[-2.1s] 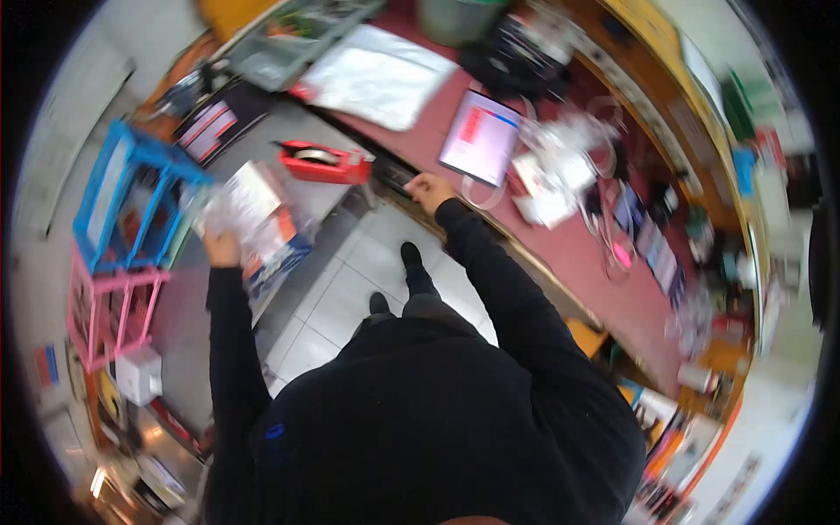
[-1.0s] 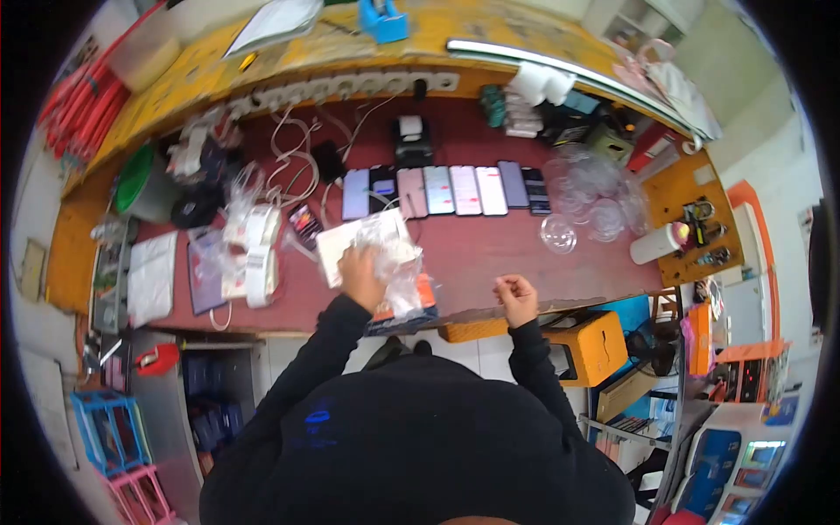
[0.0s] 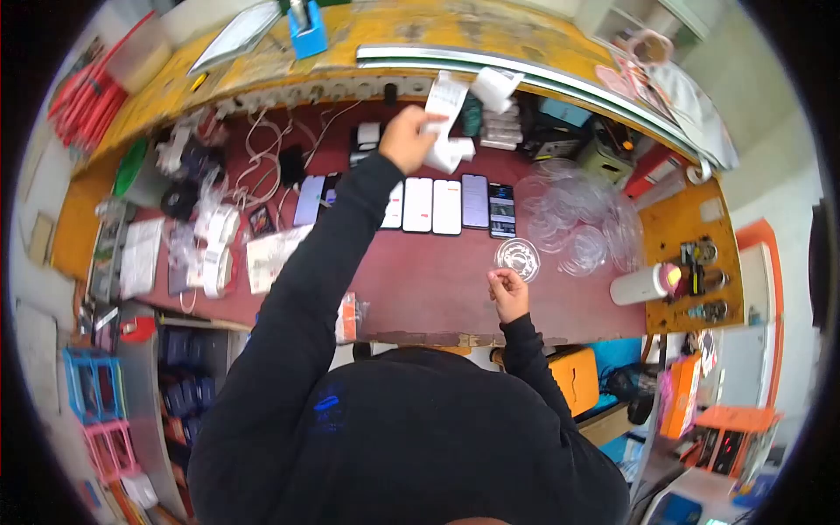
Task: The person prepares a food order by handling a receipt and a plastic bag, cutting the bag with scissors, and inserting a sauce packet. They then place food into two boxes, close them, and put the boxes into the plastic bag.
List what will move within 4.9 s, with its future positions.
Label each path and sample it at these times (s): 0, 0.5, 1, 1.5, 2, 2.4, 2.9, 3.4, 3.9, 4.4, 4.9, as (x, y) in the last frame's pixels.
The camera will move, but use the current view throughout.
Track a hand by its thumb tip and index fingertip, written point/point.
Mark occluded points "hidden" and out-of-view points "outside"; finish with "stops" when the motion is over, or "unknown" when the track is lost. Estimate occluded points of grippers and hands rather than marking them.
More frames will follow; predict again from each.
plastic bag of three red boxes: (273, 257) (273, 257) (273, 257) (273, 257) (225, 266) (265, 142) outside outside outside hidden hidden
printed paper receipt: (445, 121) (315, 272) (310, 264) (306, 263) (301, 234) (381, 98) outside outside hidden hidden hidden
printed paper receipt: (495, 88) (495, 88) (495, 88) (495, 88) (495, 88) (495, 88) (495, 88) (495, 88) (196, 318) (74, 420) (82, 426)
left hand: (433, 141)/(441, 124) (309, 281)/(308, 258) (295, 274)/(287, 237) (280, 263)/(276, 235) (219, 315)/(202, 290) (201, 337)/(189, 321) (260, 333)/(250, 321) (336, 332)/(330, 307) (172, 340)/(172, 319) (88, 418)/(87, 408) (95, 422)/(93, 412)
right hand: (489, 276)/(489, 277) (414, 253)/(416, 254) (285, 265)/(301, 256) (339, 255)/(353, 252) (262, 267)/(266, 258) (284, 38)/(297, 36) outside (510, 100)/(524, 119) (188, 314)/(176, 299) (134, 344)/(133, 343) (130, 322)/(132, 319)

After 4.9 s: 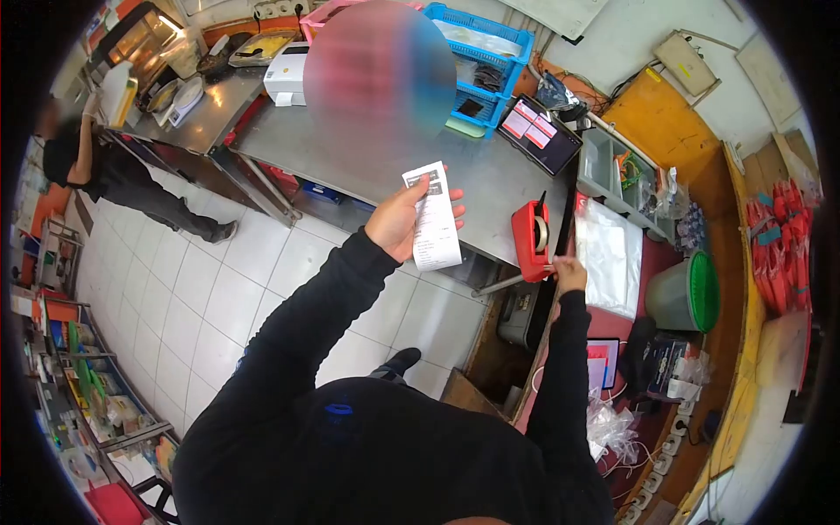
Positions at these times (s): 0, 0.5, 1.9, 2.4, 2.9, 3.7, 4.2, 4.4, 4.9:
plastic bag with orange and navy box: outside outside outside outside outside (505, 524) (507, 516) (505, 521) (501, 523)
printed paper receipt: (433, 218) (563, 417) outside outside outside outside outside outside outside
left hand: (423, 176)/(446, 173) (515, 340)/(518, 336) outside outside outside (494, 522)/(518, 503) (497, 501)/(507, 486) (494, 511)/(508, 494) (491, 515)/(497, 503)
right hand: (553, 260)/(555, 261) (540, 327)/(545, 331) outside outside outside outside outside outside outside

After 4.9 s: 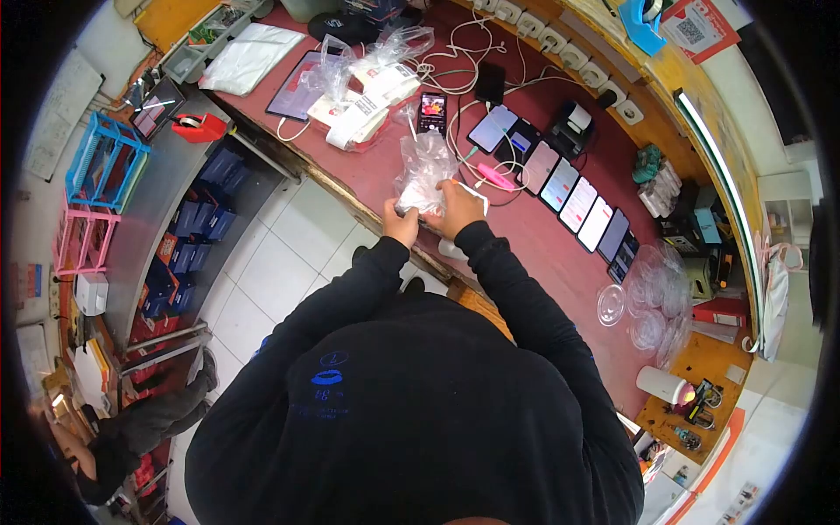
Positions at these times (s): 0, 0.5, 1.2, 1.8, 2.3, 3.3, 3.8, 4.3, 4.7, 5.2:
plastic bag with orange and navy box: (430, 199) (437, 206) (432, 229) (433, 216) (435, 212) (403, 200) (188, 217) (168, 207) (167, 200) (235, 218)
printed paper receipt: (462, 226) (471, 241) (461, 266) (457, 265) (466, 239) (426, 244) (258, 210) (183, 197) (178, 190) (243, 213)
left hand: (415, 210)/(403, 199) (427, 216)/(414, 203) (422, 214)/(405, 210) (426, 217)/(406, 202) (428, 248)/(422, 222) (391, 227)/(377, 195) (207, 227)/(207, 212) (160, 213)/(157, 205) (149, 211)/(150, 213) (212, 222)/(219, 221)
right hand: (429, 217)/(441, 188) (439, 216)/(446, 178) (438, 218)/(440, 199) (441, 217)/(444, 199) (436, 216)/(436, 198) (407, 206)/(408, 196) (189, 215)/(183, 209) (170, 150)/(172, 149) (218, 121)/(218, 121) (312, 124)/(310, 124)

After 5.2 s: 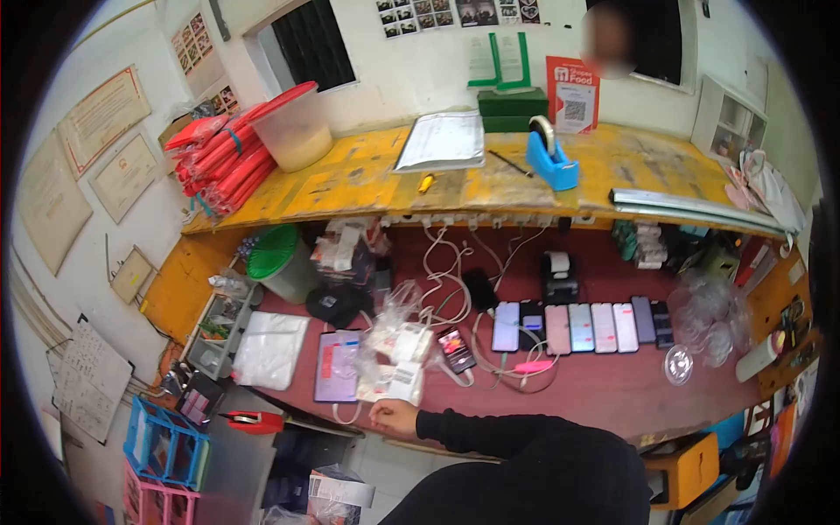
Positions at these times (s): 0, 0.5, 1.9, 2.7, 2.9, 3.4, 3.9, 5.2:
plastic bag with orange and navy box: (336, 497) (485, 425) (479, 435) (481, 442) (485, 440) (450, 436) (493, 426) (370, 498)
printed paper receipt: (341, 491) (501, 417) (515, 425) hidden hidden hidden (511, 416) (362, 475)
plastic bag of red boxes with receipt: (390, 381) (390, 381) (390, 381) (390, 381) (390, 381) (384, 380) (515, 266) hidden
left hand: (317, 505)/(321, 502) (464, 448)/(465, 445) (475, 438)/(480, 444) (475, 438)/(482, 443) (475, 437)/(482, 442) (474, 440)/(481, 444) (470, 440)/(474, 439) (361, 497)/(363, 490)
right hand: (375, 418)/(373, 418) (596, 332)/(591, 333) (411, 405)/(405, 395) (416, 411)/(404, 402) (416, 410)/(405, 402) (377, 385)/(378, 370) (561, 246)/(552, 227) (380, 487)/(364, 475)

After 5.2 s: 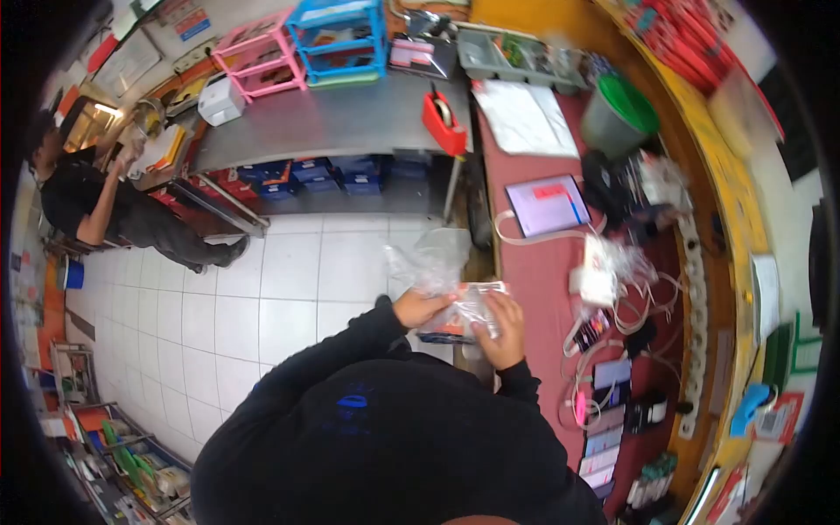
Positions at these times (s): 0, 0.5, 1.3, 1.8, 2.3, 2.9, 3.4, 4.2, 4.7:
plastic bag with orange and navy box: (457, 310) (325, 157) (362, 112) (361, 100) (357, 98) (354, 107) (350, 101) (355, 109) (356, 115)
printed paper receipt: (486, 294) (343, 140) (376, 113) (375, 102) (372, 99) (367, 110) (360, 105) (365, 113) (366, 120)
black-handled scissors: hidden hidden hidden hidden outside (358, 92) (359, 96) (362, 95) (364, 112)
left hand: (451, 298)/(455, 293) (303, 153)/(307, 149) (343, 116)/(345, 116) (348, 98)/(349, 102) (345, 94)/(346, 98) (338, 100)/(340, 102) (334, 91)/(335, 99) (338, 101)/(340, 104) (340, 105)/(341, 112)
right hand: (482, 323)/(491, 299) (421, 100)/(427, 98) (452, 29)/(456, 29) (467, 37)/(464, 36) outside (360, 99)/(358, 97) (357, 95)/(361, 105) (361, 93)/(366, 103) (363, 115)/(365, 120)

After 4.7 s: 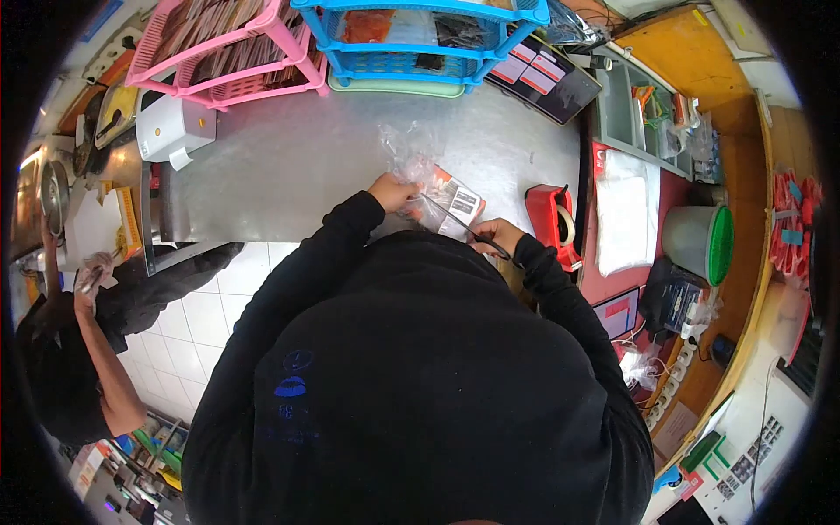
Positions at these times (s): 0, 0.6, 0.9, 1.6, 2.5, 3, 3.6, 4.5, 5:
plastic bag with orange and navy box: (441, 199) (443, 206) (443, 206) (445, 206) (436, 201) (431, 198) (433, 202) (424, 199) (413, 181)
black-handled scissors: (469, 230) (473, 233) (478, 233) (465, 241) (622, 135) hidden hidden hidden hidden
left hand: (419, 187)/(417, 191) (421, 188)/(418, 195) (423, 188)/(418, 196) (432, 201)/(427, 199) (405, 208)/(402, 193) (347, 243)/(317, 222) (420, 185)/(399, 152) (345, 218)/(339, 226) (409, 241)/(405, 217)
right hand: (473, 248)/(470, 245) (478, 252)/(471, 244) (478, 249)/(470, 239) (468, 252)/(463, 250) (622, 145)/(627, 126) (586, 40)/(586, 40) (459, 220)/(449, 209) (413, 239)/(416, 221) (400, 199)/(403, 192)

